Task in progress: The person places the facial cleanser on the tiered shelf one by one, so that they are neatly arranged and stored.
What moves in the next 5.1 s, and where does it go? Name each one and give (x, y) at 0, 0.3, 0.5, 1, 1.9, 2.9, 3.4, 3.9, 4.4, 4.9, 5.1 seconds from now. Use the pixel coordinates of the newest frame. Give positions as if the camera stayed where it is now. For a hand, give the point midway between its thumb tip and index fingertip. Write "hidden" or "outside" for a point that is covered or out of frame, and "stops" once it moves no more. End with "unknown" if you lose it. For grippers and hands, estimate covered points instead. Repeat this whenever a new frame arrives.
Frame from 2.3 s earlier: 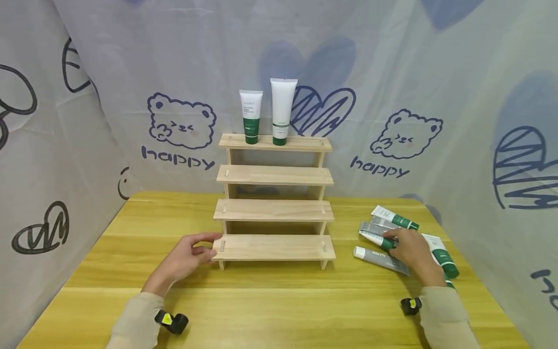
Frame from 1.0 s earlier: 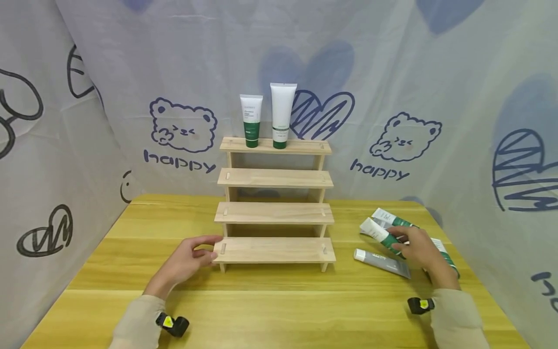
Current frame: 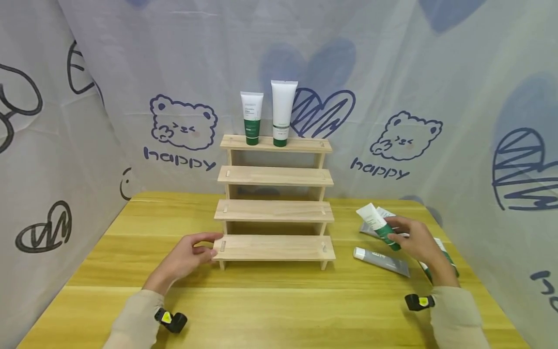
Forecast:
white and green cleanser tube: (379, 226) (379, 220) (376, 216) (368, 207) (356, 176) (347, 161) (343, 156) (340, 148) (336, 136) (333, 127) (330, 124)
right hand: (378, 225) (377, 218) (376, 215) (369, 207) (357, 180) (348, 165) (345, 161) (341, 154) (337, 143) (334, 134) (331, 131)

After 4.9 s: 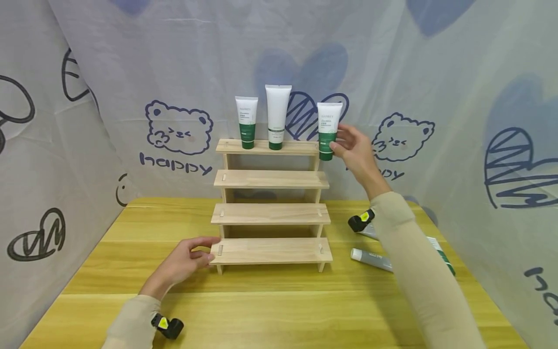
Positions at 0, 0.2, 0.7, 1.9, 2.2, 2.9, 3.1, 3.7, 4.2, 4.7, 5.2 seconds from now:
white and green cleanser tube: (328, 130) (324, 127) (317, 120) (307, 122) stops
right hand: (329, 137) (326, 133) (318, 127) (310, 129) (310, 129) (310, 132) (309, 131) (308, 131) (305, 133) (308, 132) (324, 141)

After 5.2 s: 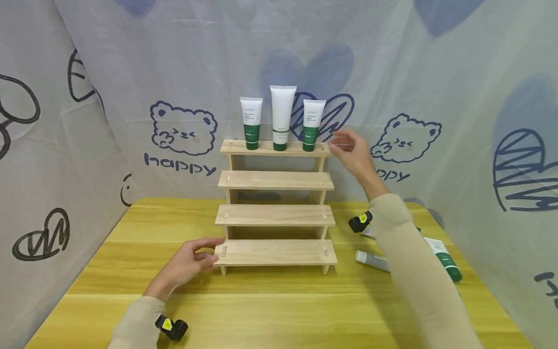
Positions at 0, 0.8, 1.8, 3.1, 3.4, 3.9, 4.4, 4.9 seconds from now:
grey cleanser tube with white cap: (378, 262) (378, 262) (378, 262) (378, 262) (385, 267) (384, 268) (380, 254) (386, 242)
right hand: (328, 142) (359, 182) (384, 222) (377, 252) (379, 257) (382, 261) (378, 249) (379, 230)

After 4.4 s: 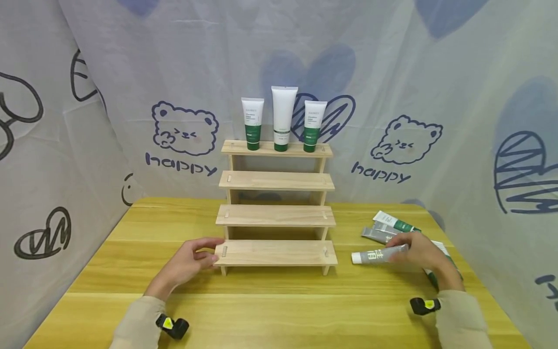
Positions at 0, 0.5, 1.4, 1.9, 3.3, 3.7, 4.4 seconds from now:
grey cleanser tube with white cap: (380, 255) (385, 243) (380, 241) (381, 230) (351, 187) (338, 179) (326, 171)
right hand: (379, 250) (379, 231) (370, 237) (370, 227) (340, 189) (330, 183) (317, 174)

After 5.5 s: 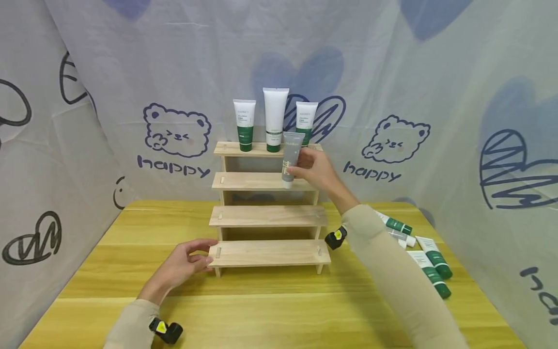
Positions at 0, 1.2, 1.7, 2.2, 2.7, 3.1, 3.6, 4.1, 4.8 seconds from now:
grey cleanser tube with white cap: (290, 157) (247, 157) (243, 158) stops
right hand: (286, 163) (246, 161) (242, 161) (241, 162) (241, 164) (241, 165) (259, 162) (303, 169) (357, 192)

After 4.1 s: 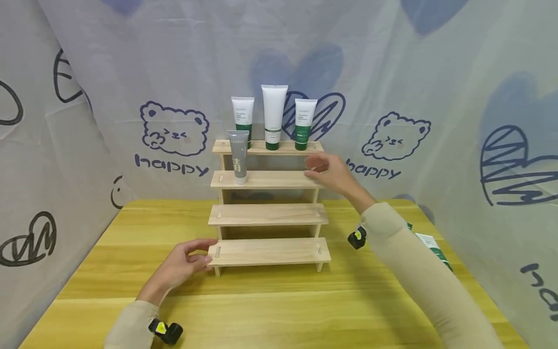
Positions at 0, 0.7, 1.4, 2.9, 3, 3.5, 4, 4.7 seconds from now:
white and green cleanser tube: (389, 219) (389, 219) (388, 219) (385, 202) (385, 201) (383, 194) (373, 189) (366, 182)
right hand: (303, 167) (357, 189) (382, 213) (384, 204) (384, 202) (381, 198) (372, 193) (364, 187)

